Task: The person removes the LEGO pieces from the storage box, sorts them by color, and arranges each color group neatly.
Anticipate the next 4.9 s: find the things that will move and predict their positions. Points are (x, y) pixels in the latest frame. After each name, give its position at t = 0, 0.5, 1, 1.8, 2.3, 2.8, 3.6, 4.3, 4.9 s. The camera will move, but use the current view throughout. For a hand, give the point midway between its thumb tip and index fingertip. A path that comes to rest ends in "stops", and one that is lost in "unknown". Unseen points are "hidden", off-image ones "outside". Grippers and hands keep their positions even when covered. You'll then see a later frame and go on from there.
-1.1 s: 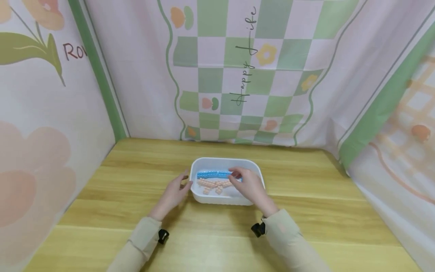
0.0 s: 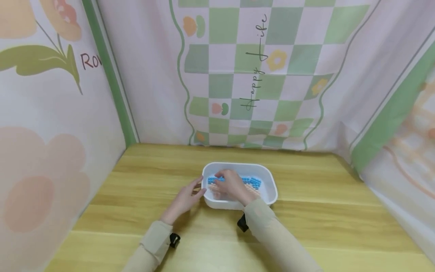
blue LEGO brick: (213, 181) (213, 181) (213, 180) (214, 176) (219, 185) (220, 207) (221, 222) (216, 226) (216, 226)
right hand: (223, 179) (224, 177) (223, 180) (222, 176) (229, 186) (231, 208) (230, 223) (225, 226) (225, 227)

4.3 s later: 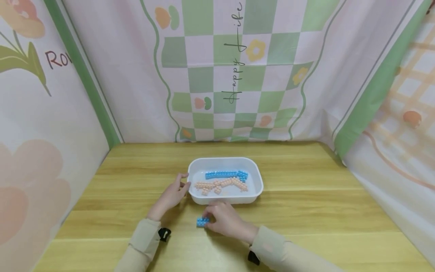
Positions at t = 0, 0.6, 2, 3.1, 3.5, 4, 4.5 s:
right hand: (212, 222) (212, 223) (220, 198) (219, 177) stops

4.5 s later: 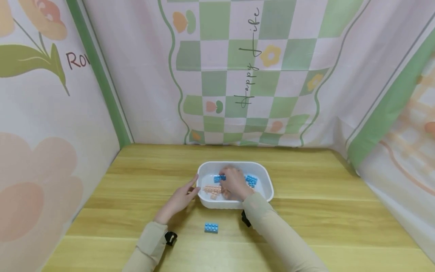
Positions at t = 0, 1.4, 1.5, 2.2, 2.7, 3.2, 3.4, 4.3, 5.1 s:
blue LEGO brick: (220, 178) (223, 179) (222, 180) (229, 198) (231, 214) (230, 223) (230, 226) (230, 228) (231, 229)
right hand: (229, 178) (232, 180) (232, 181) (239, 200) (241, 216) (241, 224) (241, 226) (239, 227) (248, 212)

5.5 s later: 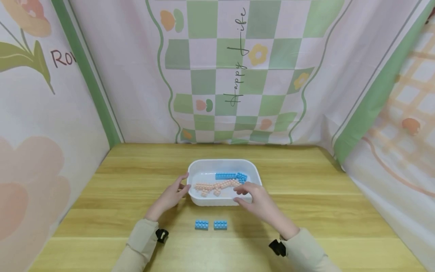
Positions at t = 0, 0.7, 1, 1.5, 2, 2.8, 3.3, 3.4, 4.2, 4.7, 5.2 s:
blue LEGO brick: (221, 176) (221, 176) (221, 176) (221, 176) (221, 176) (221, 176) (220, 176) (220, 176) (222, 176) (231, 196) (235, 209)
right hand: (242, 195) (239, 181) (237, 178) (233, 174) (231, 174) (230, 176) (229, 176) (229, 176) (232, 176) (242, 196) (247, 209)

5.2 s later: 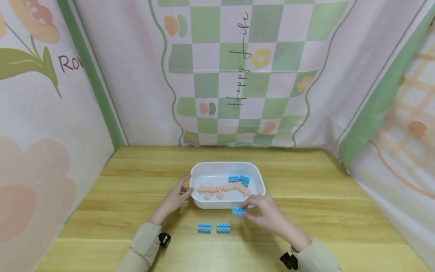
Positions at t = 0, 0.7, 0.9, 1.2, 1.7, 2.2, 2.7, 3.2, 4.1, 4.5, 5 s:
blue LEGO brick: (239, 212) (243, 223) (242, 224) (242, 227) stops
right hand: (250, 212) (254, 223) (253, 224) (252, 228) (252, 228) (252, 228) (253, 216) (254, 192) (246, 177) (244, 178) (242, 179)

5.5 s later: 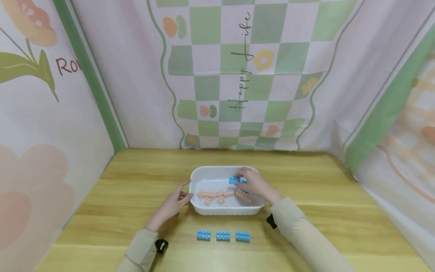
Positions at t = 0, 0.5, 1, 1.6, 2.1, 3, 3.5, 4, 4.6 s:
blue LEGO brick: (235, 181) (241, 184) (252, 197) (268, 231) (265, 236) stops
right hand: (243, 182) (249, 185) (261, 199) (277, 232) (273, 238) (274, 242) (271, 232) (273, 195) (259, 179)

